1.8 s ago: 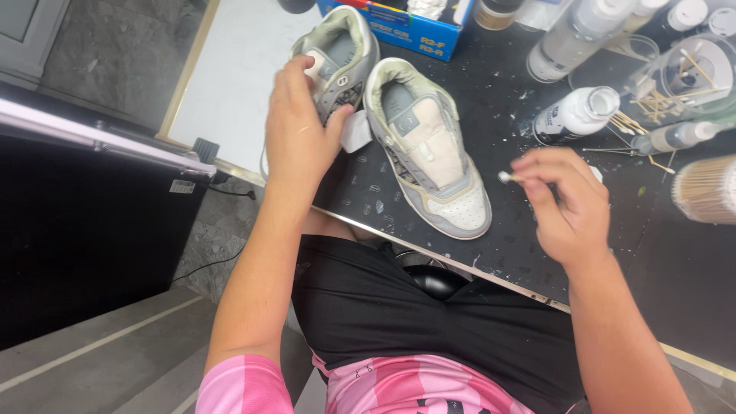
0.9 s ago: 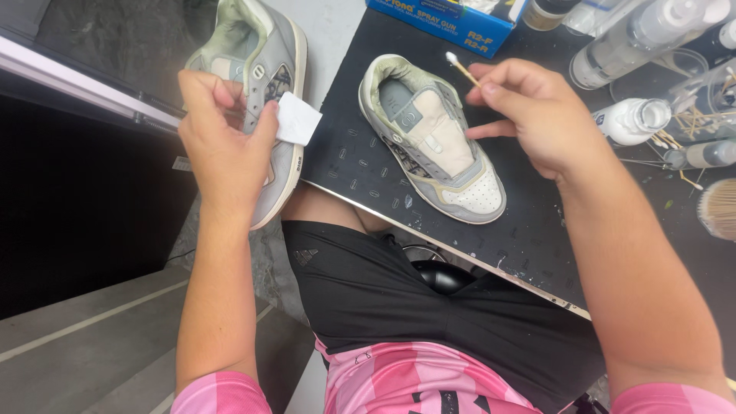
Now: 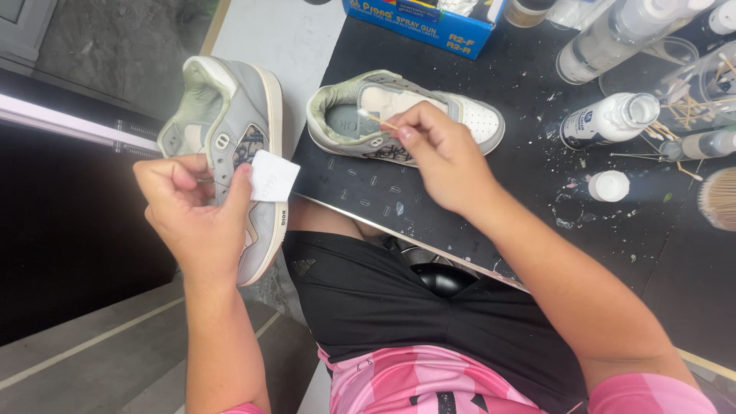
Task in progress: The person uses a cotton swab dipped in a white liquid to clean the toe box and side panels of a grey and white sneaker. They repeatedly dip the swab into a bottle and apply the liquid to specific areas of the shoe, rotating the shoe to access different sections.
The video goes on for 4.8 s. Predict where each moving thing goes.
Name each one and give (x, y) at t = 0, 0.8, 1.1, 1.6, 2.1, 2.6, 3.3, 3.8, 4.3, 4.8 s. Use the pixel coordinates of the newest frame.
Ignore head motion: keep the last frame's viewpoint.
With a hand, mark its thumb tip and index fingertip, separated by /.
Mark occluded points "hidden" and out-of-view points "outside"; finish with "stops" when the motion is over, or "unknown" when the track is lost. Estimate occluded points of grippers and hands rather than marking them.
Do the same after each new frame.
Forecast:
grey and white sneaker: (239, 155) (480, 243) (517, 206) (519, 225) (519, 225) (524, 229) (555, 176) (570, 196) stops
grey and white sneaker: (397, 118) (397, 118) (397, 118) (397, 118) (379, 97) stops
wooden cotton swab: (378, 120) (734, 193) (689, 224) (649, 225) (641, 214) (646, 217) (657, 220) (668, 219) (650, 219) (671, 224)
white plastic bottle: (607, 120) (607, 120) (607, 120) (607, 120) (607, 120) (607, 120) (607, 120) (607, 120) (607, 128) (643, 133)
white paper tag: (274, 177) (523, 304) (555, 290) (606, 267) stops
left hand: (247, 168)/(192, 183) (493, 299)/(490, 290) (558, 247)/(568, 233) (422, 141)/(418, 131) (365, 123)/(352, 100) (514, 199)/(538, 185) (517, 159)/(537, 149) (601, 169)/(642, 89) (605, 159)/(636, 109) (628, 147)/(710, 117)
right hand: (404, 128)/(397, 132) (719, 208)/(706, 211) (688, 233)/(676, 232) (648, 233)/(638, 233) (636, 226)/(636, 223) (640, 230)/(641, 228) (648, 233)/(647, 231) (657, 234)/(655, 230) (646, 232)/(647, 228) (675, 235)/(686, 231)

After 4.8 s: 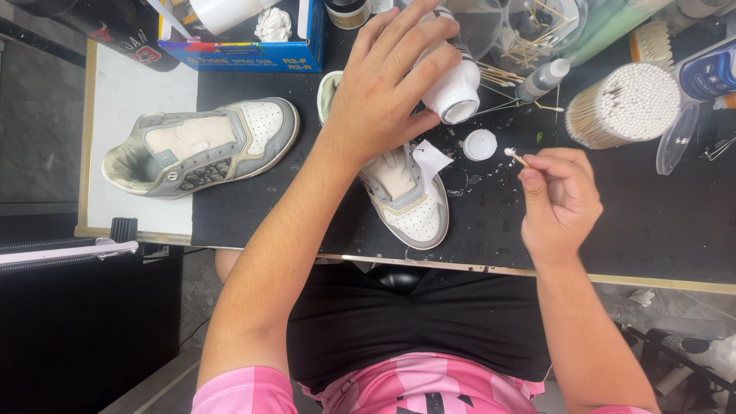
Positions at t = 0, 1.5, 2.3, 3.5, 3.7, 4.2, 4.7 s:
wooden cotton swab: (517, 158) (517, 125) (536, 125) (530, 125) stops
white plastic bottle: (450, 83) (435, 54) (445, 71) (437, 70) (438, 71) (439, 73) (437, 77)
left hand: (430, 105)/(451, 57) (419, 83)/(432, 17) (425, 70)/(458, 48) (420, 76)/(461, 46) (421, 78)/(463, 48) (422, 75)/(459, 54) (418, 74)/(452, 48)
right hand: (526, 167)/(532, 160) (526, 139)/(530, 132) (542, 136)/(545, 133) (537, 136)/(540, 132) stops

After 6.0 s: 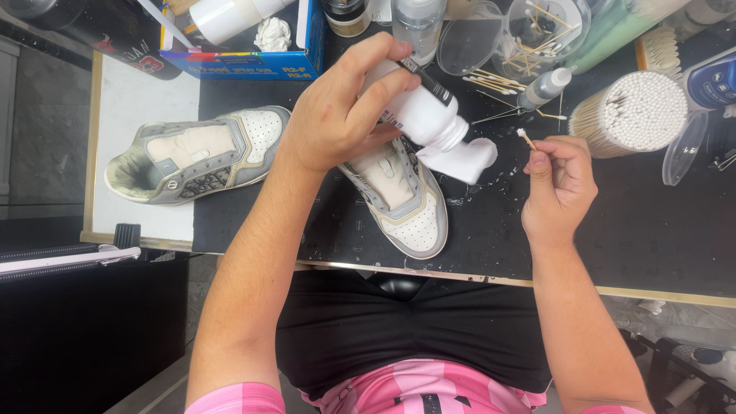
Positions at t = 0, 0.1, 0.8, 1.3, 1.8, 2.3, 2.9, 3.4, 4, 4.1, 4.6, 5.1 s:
wooden cotton swab: (527, 139) (527, 140) (528, 139) (526, 139) (511, 141) (483, 113) (477, 88) (475, 82) (476, 78) (477, 78) hidden hidden
white plastic bottle: (421, 108) (416, 110) (420, 79) (418, 72) (416, 73) (432, 71) (430, 67) (429, 65) (430, 67) (430, 68) (434, 71) (436, 78)
left hand: (395, 117)/(408, 79) (394, 117)/(408, 84) (403, 113)/(416, 34) (414, 96)/(418, 20) (416, 78)/(421, 22) (400, 69)/(439, 30) (395, 69)/(427, 30) (400, 79)/(426, 27) (397, 78)/(427, 29) (399, 80)/(429, 32) (403, 84)/(434, 37) (411, 86)/(441, 40)
right hand: (534, 152)/(537, 148) (534, 151)/(535, 147) (534, 151)/(537, 147) (533, 150)/(536, 147) (526, 154)/(534, 146) (494, 125)/(514, 123) (485, 95)/(493, 90) (476, 85)/(494, 85) (479, 81)/(519, 69) (480, 82)/(518, 73) (481, 84)/(517, 77) (479, 93)/(512, 89)

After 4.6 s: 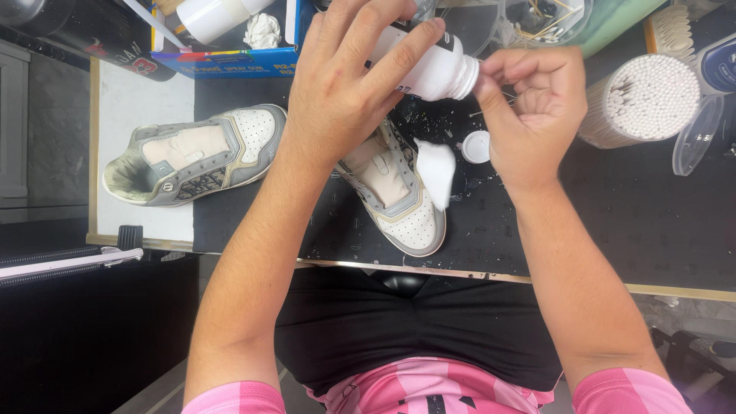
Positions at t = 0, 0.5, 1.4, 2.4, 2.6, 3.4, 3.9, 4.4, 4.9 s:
wooden cotton swab: hidden hidden (480, 111) (447, 238) (438, 245) (434, 237) (425, 238) (445, 237) (453, 228)
white plastic bottle: (432, 66) (430, 76) (375, 93) (367, 104) (367, 107) (369, 106) (369, 104) (374, 104) (376, 100)
left hand: (402, 80)/(431, 30) (409, 82)/(439, 33) (385, 102)/(385, 46) (402, 102)/(376, 69) (402, 103)/(374, 71) (405, 102)/(377, 68) (405, 101)/(378, 68) (405, 103)/(377, 67) (403, 100)/(373, 63)
right hand: (483, 78)/(520, 70) (481, 87)/(515, 83) (523, 120)/(552, 114) (479, 241)/(502, 236) (468, 247)/(486, 244) (463, 236)/(487, 234) (454, 239)/(478, 239) (473, 234)/(499, 235) (485, 227)/(510, 224)

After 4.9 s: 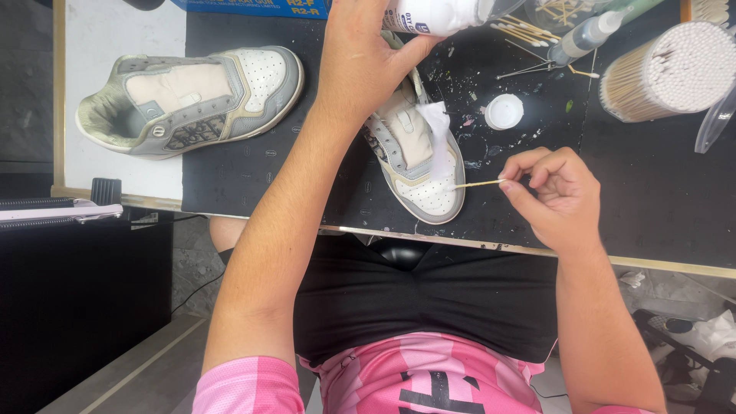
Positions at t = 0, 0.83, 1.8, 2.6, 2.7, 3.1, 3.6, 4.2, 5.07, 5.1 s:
wooden cotton swab: (474, 184) (470, 195) (475, 197) (478, 194) (478, 195) (482, 195) (487, 197) (492, 195) (498, 183) (499, 183)
white plastic bottle: (437, 14) (437, 13) (520, 26) (513, 53) (511, 49) (495, 62) stops
white paper tag: (438, 136) (438, 136) (438, 136) (438, 136) (438, 136) (438, 136) (479, 129) hidden hidden hidden
left hand: (438, 37)/outside (439, 36)/outside (480, 62)/outside (470, 45)/(490, 14) (468, 41)/(485, 9) (473, 58)/outside (469, 114)/(476, 100) (349, 66)/(355, 55) (411, 89)/(376, 93) (404, 89)/(374, 93)
right hand: (507, 184)/(536, 180) (502, 194)/(527, 190) (503, 195)/(529, 192) (507, 193)/(535, 190) (509, 193)/(535, 190) (513, 194)/(539, 191) (517, 194)/(544, 191) (522, 192)/(550, 189) (529, 186)/(555, 185) (529, 185)/(555, 185)

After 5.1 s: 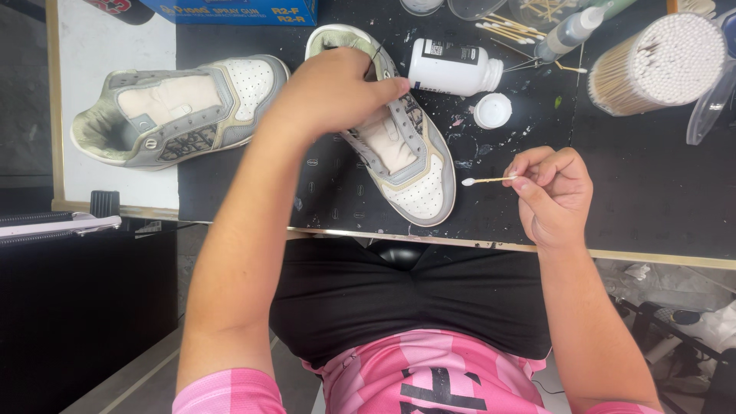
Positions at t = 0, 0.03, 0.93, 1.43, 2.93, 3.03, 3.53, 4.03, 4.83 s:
grey and white sneaker: (389, 132) (387, 133) (396, 127) (386, 122) (372, 121) (368, 121) (376, 121) (382, 121) (410, 112)
wooden cotton swab: (488, 181) (489, 181) (492, 183) (493, 181) (590, 149) (576, 149) (487, 162) (487, 157) (497, 151)
left hand: (396, 91)/(363, 96) (390, 91)/(361, 97) (369, 72)/(348, 52) (349, 173)/(373, 69) (354, 118)/(347, 86) (353, 118)/(343, 87) stops
right hand: (518, 182)/(544, 180) (519, 181)/(544, 180) (521, 184)/(546, 181) (522, 181)/(547, 183) (589, 163)/(600, 154) (578, 164)/(583, 155) (513, 170)/(515, 161) (520, 164)/(518, 160) (514, 168)/(512, 160)

